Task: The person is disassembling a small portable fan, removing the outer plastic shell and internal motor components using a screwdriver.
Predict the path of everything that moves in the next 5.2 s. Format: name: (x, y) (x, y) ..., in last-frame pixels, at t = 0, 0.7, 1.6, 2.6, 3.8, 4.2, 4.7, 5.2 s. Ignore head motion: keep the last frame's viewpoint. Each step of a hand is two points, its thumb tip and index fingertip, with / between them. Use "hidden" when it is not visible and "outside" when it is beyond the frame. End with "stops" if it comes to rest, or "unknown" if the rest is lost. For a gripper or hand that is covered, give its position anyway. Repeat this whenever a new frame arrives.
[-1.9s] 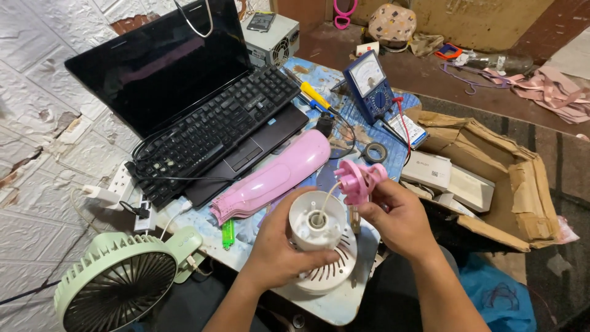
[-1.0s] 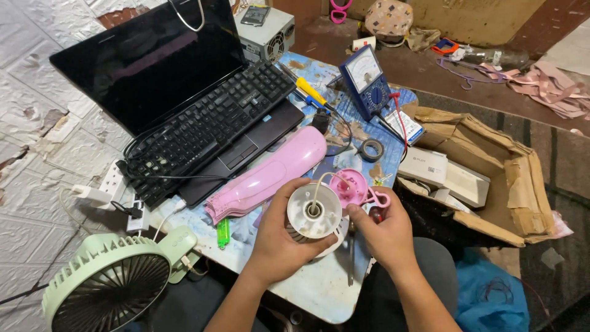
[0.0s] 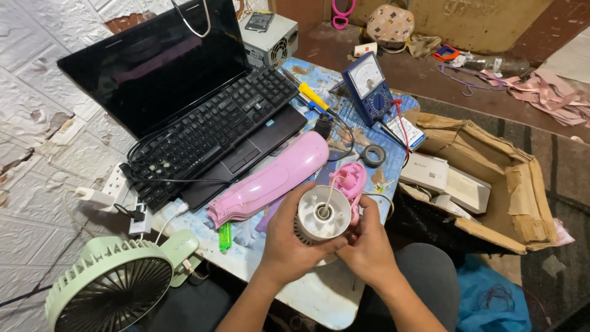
white vented fan motor housing: (317, 236) (314, 233) (315, 240) (309, 242) (303, 238) (303, 235) (304, 233) (301, 230)
left hand: (344, 242)/(313, 186) (339, 244)/(305, 182) (330, 222)/(330, 199) (326, 221)/(327, 201) (325, 246)/(312, 190) (328, 244)/(310, 187) (332, 242)/(303, 192) (329, 243)/(302, 187)
right hand: (331, 240)/(346, 198) (327, 236)/(339, 199) (326, 229)/(333, 194) (321, 229)/(326, 213) (318, 236)/(332, 202) (317, 234)/(329, 203) (316, 231)/(323, 205) (326, 229)/(333, 208)

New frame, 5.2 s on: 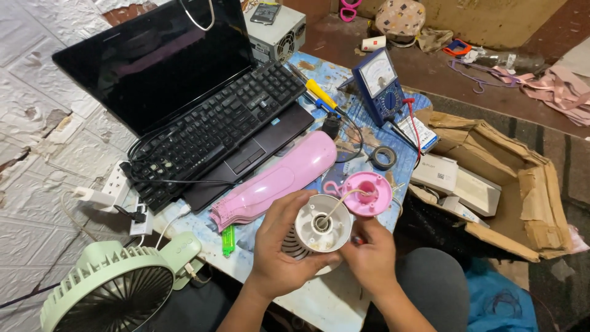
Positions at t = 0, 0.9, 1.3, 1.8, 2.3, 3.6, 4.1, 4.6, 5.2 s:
pink fan cap with hook: (367, 194) (369, 186) (358, 192) (343, 189) (338, 197) (322, 137) (328, 190) (324, 203) (323, 205)
white plastic cup cover: (323, 223) (323, 229) (326, 234) (326, 234) (326, 234) (315, 176) (318, 211) (316, 219) (313, 221)
white vented fan motor housing: (310, 244) (319, 265) (315, 259) stops
left hand: (338, 256)/(311, 196) (319, 233)/(317, 181) (365, 209)/(356, 156) (341, 207)/(326, 168) (323, 206)/(314, 188) (315, 188)/(306, 141) (322, 240)/(311, 170) (324, 243)/(312, 175) (335, 247)/(317, 170)
right hand: (333, 235)/(341, 213) (369, 214)/(368, 205) (364, 216)/(363, 215) (365, 200)/(359, 193) (362, 197)/(357, 187) (351, 132)/(338, 136) (354, 191)/(345, 181) (350, 210)/(341, 200) (348, 212)/(341, 207)

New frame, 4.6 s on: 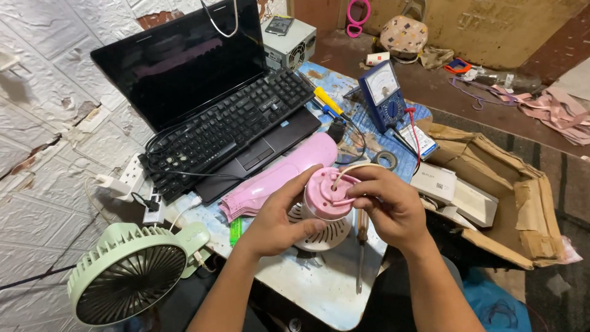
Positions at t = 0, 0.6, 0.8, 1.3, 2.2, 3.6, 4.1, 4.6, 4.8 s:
left hand: (328, 231)/(319, 168) (338, 234)/(323, 164) (338, 233)/(323, 164) (341, 230)/(324, 163) (351, 223)/(327, 165) (352, 219)/(334, 169) (332, 203)/(330, 171) (334, 206)/(329, 165) (342, 221)/(330, 168)

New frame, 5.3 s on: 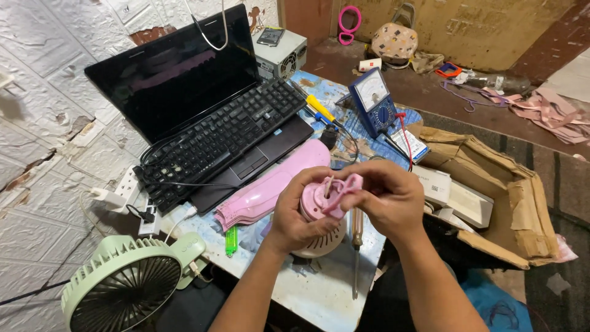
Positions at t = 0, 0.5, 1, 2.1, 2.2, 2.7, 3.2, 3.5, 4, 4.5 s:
pink fan cap with hook: (325, 199) (326, 189) (330, 170) (338, 166) (339, 163) (339, 169) (344, 164) (350, 167) (347, 172) (331, 180)
white plastic cup cover: hidden (317, 202) (324, 193) (326, 192) (326, 190) (326, 193) (326, 192) (327, 193) (323, 191) (321, 195)
left hand: (342, 225)/(329, 174) (339, 213)/(328, 163) (290, 198)/(312, 142) (294, 197)/(314, 142) (296, 197)/(315, 142) (296, 198)/(316, 143) (300, 195)/(320, 143) (303, 193)/(323, 145) (299, 194)/(321, 147) (295, 199)/(322, 144)
right hand: (340, 202)/(352, 171) (321, 179)/(324, 173) (335, 132)/(334, 147) (351, 132)/(342, 152) (352, 132)/(343, 151) (354, 135)/(345, 149) (352, 139)/(347, 153) (358, 141)/(349, 148) (365, 138)/(362, 142) (342, 144)/(350, 130)

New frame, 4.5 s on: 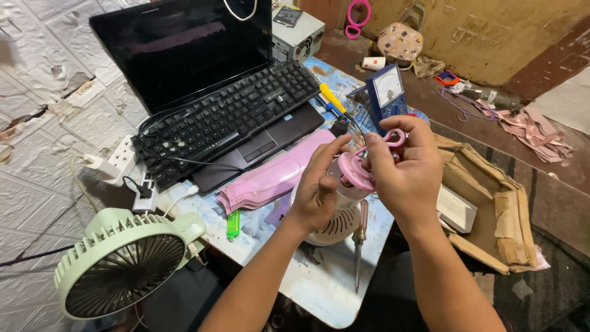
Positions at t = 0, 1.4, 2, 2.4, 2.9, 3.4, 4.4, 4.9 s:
pink fan cap with hook: (357, 172) (352, 168) (367, 159) (374, 155) (372, 157) stops
white plastic cup cover: (347, 185) (346, 189) (359, 182) (363, 177) (363, 180) (363, 181) (364, 181) (367, 177)
left hand: (324, 187)/(348, 133) (327, 161)/(348, 131) (344, 164)/(356, 124) (350, 163)/(359, 124) (353, 161)/(356, 121) (353, 160)/(358, 120) (353, 159)/(359, 120) (353, 159)/(363, 121)
right hand: (374, 136)/(385, 122) (345, 182)/(351, 139) (370, 170)/(375, 131) (371, 174)/(378, 134) (379, 174)/(370, 142) stops

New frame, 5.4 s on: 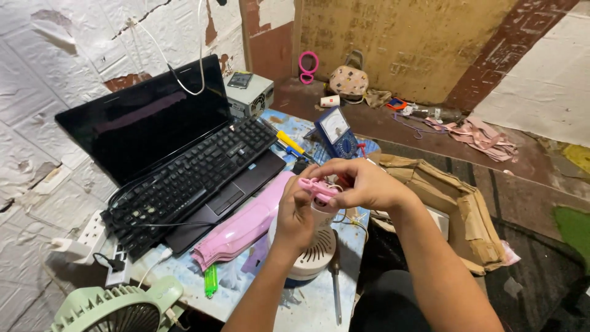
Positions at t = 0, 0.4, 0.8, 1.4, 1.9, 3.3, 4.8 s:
pink fan cap with hook: (320, 190) (322, 184) (322, 174) (327, 171) (328, 171) (325, 170) (320, 177)
white plastic cup cover: (323, 211) (324, 209) (326, 201) stops
left hand: (298, 192)/(316, 163) (303, 184)/(324, 192) (297, 179)/(316, 165) (300, 167)/(316, 160) stops
right hand: (329, 205)/(313, 179) (333, 195)/(318, 176) (332, 182)/(315, 169) (334, 173)/(316, 163) (334, 167)/(317, 162) (324, 168)/(314, 160) (324, 190)/(313, 167)

